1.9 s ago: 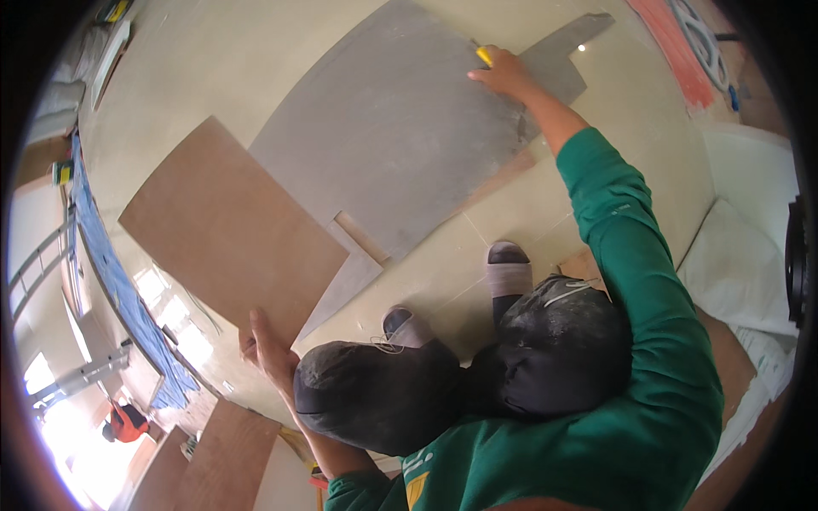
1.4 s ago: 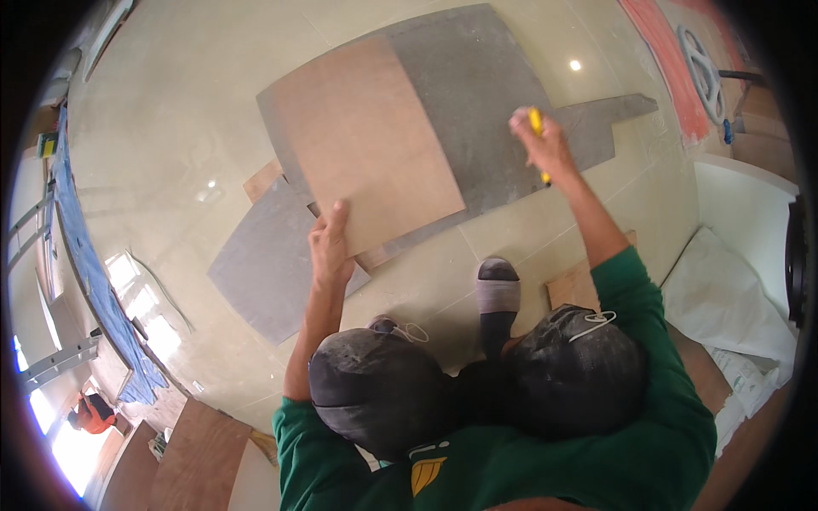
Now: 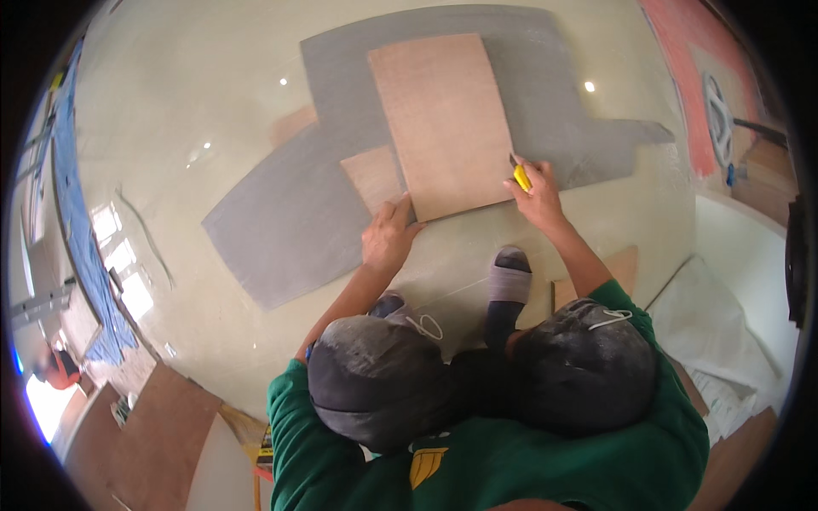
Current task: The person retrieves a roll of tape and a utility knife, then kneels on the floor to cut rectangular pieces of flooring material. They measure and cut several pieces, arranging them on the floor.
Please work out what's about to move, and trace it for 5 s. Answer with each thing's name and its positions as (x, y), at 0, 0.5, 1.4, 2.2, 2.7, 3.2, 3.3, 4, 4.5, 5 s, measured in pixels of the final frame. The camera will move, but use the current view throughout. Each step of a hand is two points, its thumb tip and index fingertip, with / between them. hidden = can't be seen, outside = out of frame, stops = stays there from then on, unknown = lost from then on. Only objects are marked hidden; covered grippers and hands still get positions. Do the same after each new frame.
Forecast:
yellow utility knife: (521, 176) (512, 178) (583, 273) (567, 335) (608, 185) (573, 144) (574, 145) (581, 180) stops
rectangular plywood panel: (441, 124) (465, 119) (499, 119) stops
rectangular plywood panel: (601, 277) (601, 277) (601, 277) (618, 263) (613, 117) (586, 118) (585, 117) (570, 113) (568, 114) (563, 110)
left hand: (421, 226)/(405, 193) (413, 229)/(401, 200) (377, 216)/(375, 193) (555, 272)/(552, 249) (537, 176)/(524, 179) (513, 190)/(495, 170) (511, 192)/(495, 164) (495, 207)/(479, 151) (494, 203)/(486, 148) (501, 203)/(493, 150)
right hand: (507, 182)/(517, 156) (500, 182)/(508, 157) (573, 272)/(575, 269) (578, 311)/(575, 315) (603, 167)/(604, 168) (570, 151)/(572, 148) (570, 151)/(573, 149) (567, 189)/(579, 165) (564, 188)/(576, 166) (570, 181)/(579, 171)

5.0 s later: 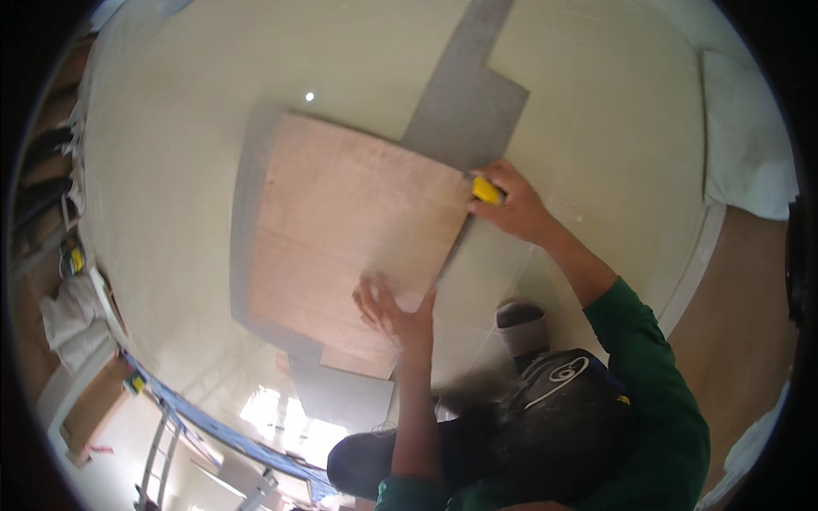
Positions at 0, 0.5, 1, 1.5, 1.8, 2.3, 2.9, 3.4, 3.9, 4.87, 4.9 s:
yellow utility knife: (486, 190) (494, 173) (502, 171) (514, 166) (476, 174) (432, 257) (475, 170) (514, 154) (629, 213) (476, 255) (471, 254)
rectangular plywood panel: (307, 310) (307, 310) (307, 310) (307, 310) (307, 310) (322, 308) (325, 309) (330, 293) (313, 324) (242, 397) (244, 396)
rectangular plywood panel: (360, 211) (355, 202) (354, 198) (363, 195) (359, 191) (356, 197) (361, 188) (371, 174) (511, 179) (619, 266) (619, 266)
large notched gray flooring sheet: (454, 121) (454, 121) (454, 121) (454, 121) (454, 121) (454, 121) (454, 121) (454, 121) (454, 121) (334, 252) (330, 253)
left hand: (430, 295)/(377, 275) (433, 292)/(379, 271) (437, 282)/(383, 264) (427, 279)/(388, 260) (334, 312)/(317, 309) (394, 331)/(371, 338) (397, 326)/(379, 336) (399, 313)/(384, 326) (352, 342)/(353, 329) (262, 454)/(261, 442) (262, 453)/(262, 441)
right hand: (473, 205)/(475, 176) (475, 185)/(482, 173) (476, 171)/(484, 160) (479, 156)/(489, 155) (455, 180)/(468, 167) (436, 269)/(422, 247) (442, 194)/(464, 145) (470, 179)/(495, 138) (601, 214)/(603, 216) (440, 239)/(453, 237) (437, 238)/(450, 236)

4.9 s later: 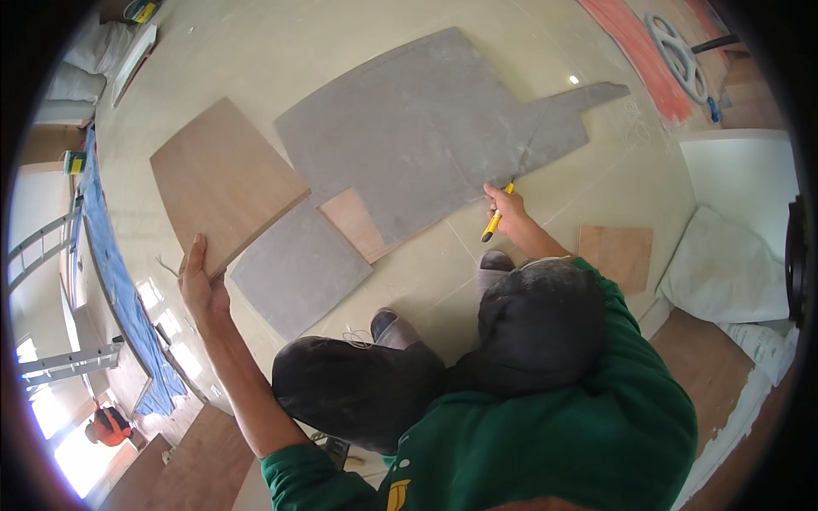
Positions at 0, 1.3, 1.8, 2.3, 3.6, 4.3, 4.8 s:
yellow utility knife: (498, 211) (518, 74) (493, 201) (490, 202) (491, 204) (496, 200) (534, 195)
rectangular plywood panel: (227, 181) (307, 157) (420, 142) stops
large notched gray flooring sheet: (415, 134) (431, 113) (469, 91) stops
left hand: (200, 235)/(205, 231) (277, 224)/(282, 214) (401, 199)/(399, 200) (408, 225)/(379, 197) (410, 237)/(379, 197) stops
right hand: (485, 183)/(492, 190) (511, 81)/(519, 80) (467, 192)/(480, 185) (474, 206)/(488, 182) (481, 215)/(485, 182) (485, 211)/(484, 182) (514, 197)/(522, 186)

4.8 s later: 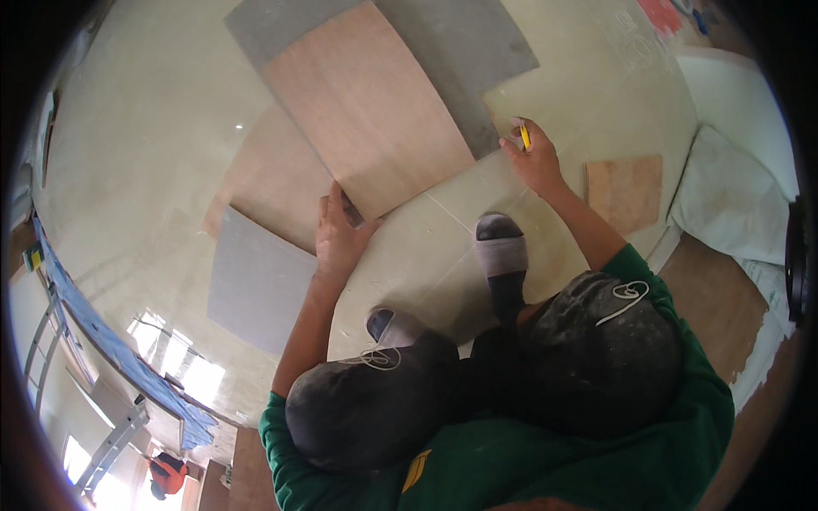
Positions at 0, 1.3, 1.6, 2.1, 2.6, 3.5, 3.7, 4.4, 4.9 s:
yellow utility knife: (525, 137) (489, 139) (490, 138) (510, 152) (602, 251) (575, 286) (621, 299) outside outside
rectangular plywood panel: (367, 106) (338, 112) (337, 112) (333, 117) (343, 118) stops
rectangular plywood panel: (625, 193) (625, 193) (625, 193) (625, 193) (622, 198) (582, 236) (605, 240) outside outside
large notched gray flooring sheet: (428, 45) (412, 46) (410, 45) (393, 6) stops
left hand: (375, 223)/(335, 182) (354, 221)/(313, 188) (354, 221)/(313, 188) (351, 228)/(311, 193) (336, 101)/(322, 72) (310, 76)/(284, 60) (328, 79)/(298, 59) (345, 84)/(315, 65) (352, 89)/(321, 70)
right hand: (500, 143)/(507, 127) (469, 150)/(483, 144) (469, 147)/(482, 142) (490, 145)/(502, 138) (587, 220)/(592, 224) (578, 255)/(577, 269) (619, 270)/(620, 277) outside outside

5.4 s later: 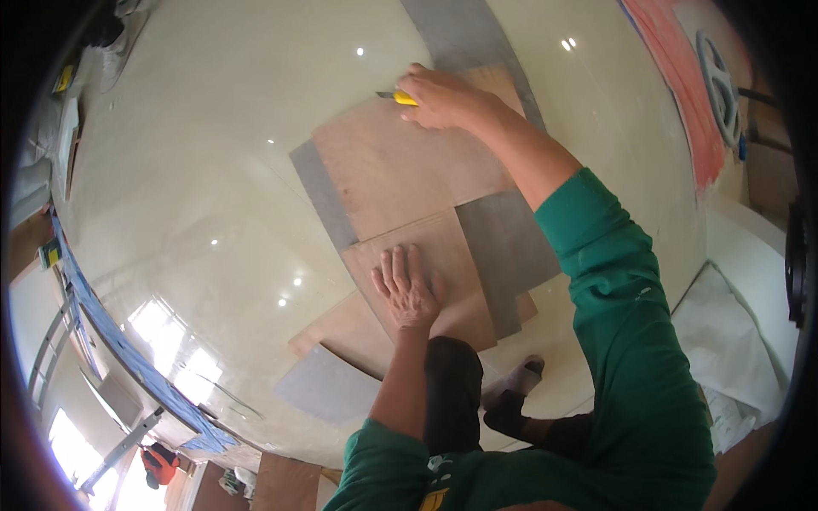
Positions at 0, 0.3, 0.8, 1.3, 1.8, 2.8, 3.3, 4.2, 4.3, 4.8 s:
yellow utility knife: (404, 97) (434, 74) (589, 202) (551, 170) (597, 227) (519, 298) (519, 295) (554, 268) (554, 268) (551, 281)
rectangular plywood panel: (415, 156) (466, 158) (526, 202) (506, 201) (511, 206) (510, 199) (513, 204) (527, 210) (530, 210) (515, 202)
left hand: (432, 274)/(410, 248) (428, 270)/(404, 246) (427, 265)/(403, 239) (417, 267)/(393, 243) (415, 264)/(390, 239) (418, 264)/(394, 238) (416, 265)/(392, 241) (411, 264)/(384, 239) (411, 264)/(385, 240) (417, 267)/(394, 242)
right hand: (409, 115)/(408, 93) (456, 107)/(452, 80) (567, 181)/(567, 179) (542, 173)/(550, 174) (588, 220)/(583, 223) (511, 275)/(517, 284) (509, 276)/(515, 283) (541, 260)/(560, 254) stops

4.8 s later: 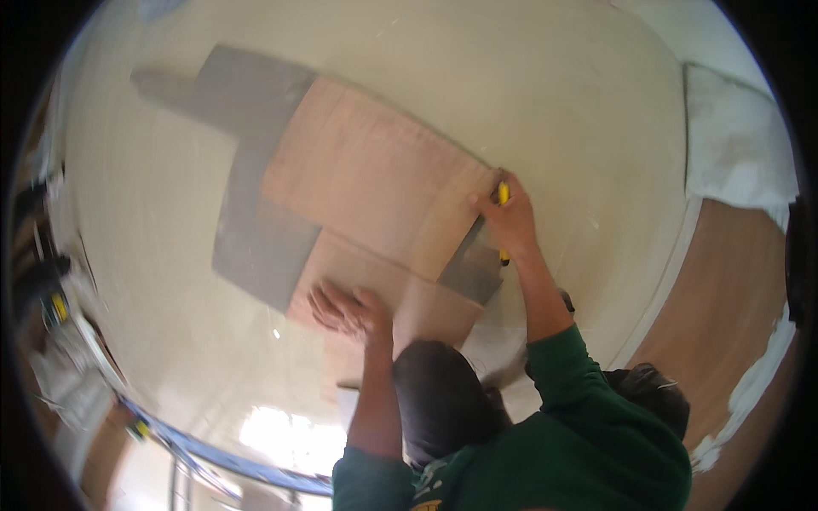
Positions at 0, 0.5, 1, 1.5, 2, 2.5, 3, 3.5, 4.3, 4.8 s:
yellow utility knife: (504, 211) (537, 200) (584, 178) (522, 259) (516, 263) (520, 253) (518, 231) (521, 255) (491, 302) (499, 295)
rectangular plywood panel: (377, 176) (378, 177) (492, 109) (506, 221) stops
small rectangular gray flooring piece: (348, 406) (348, 406) (348, 406) (348, 406) (348, 406) (348, 406) (382, 449) (344, 470) stops
left hand: (358, 285)/(321, 279) (370, 280)/(332, 271) (367, 270)/(331, 262) (355, 265)/(318, 260) (365, 364)/(335, 364) (432, 403)/(445, 383) (398, 420)/(397, 408) (361, 446)/(360, 438) (385, 405)/(358, 406) (353, 378)/(336, 376)
right hand: (475, 197)/(499, 173) (512, 170)/(521, 167) (556, 159)/(562, 150) (496, 246)/(512, 233) (486, 245)/(499, 242) (487, 237)/(500, 230) (484, 218)/(489, 206) (489, 237)/(499, 233) (463, 300)/(468, 265) (479, 276)/(488, 266)

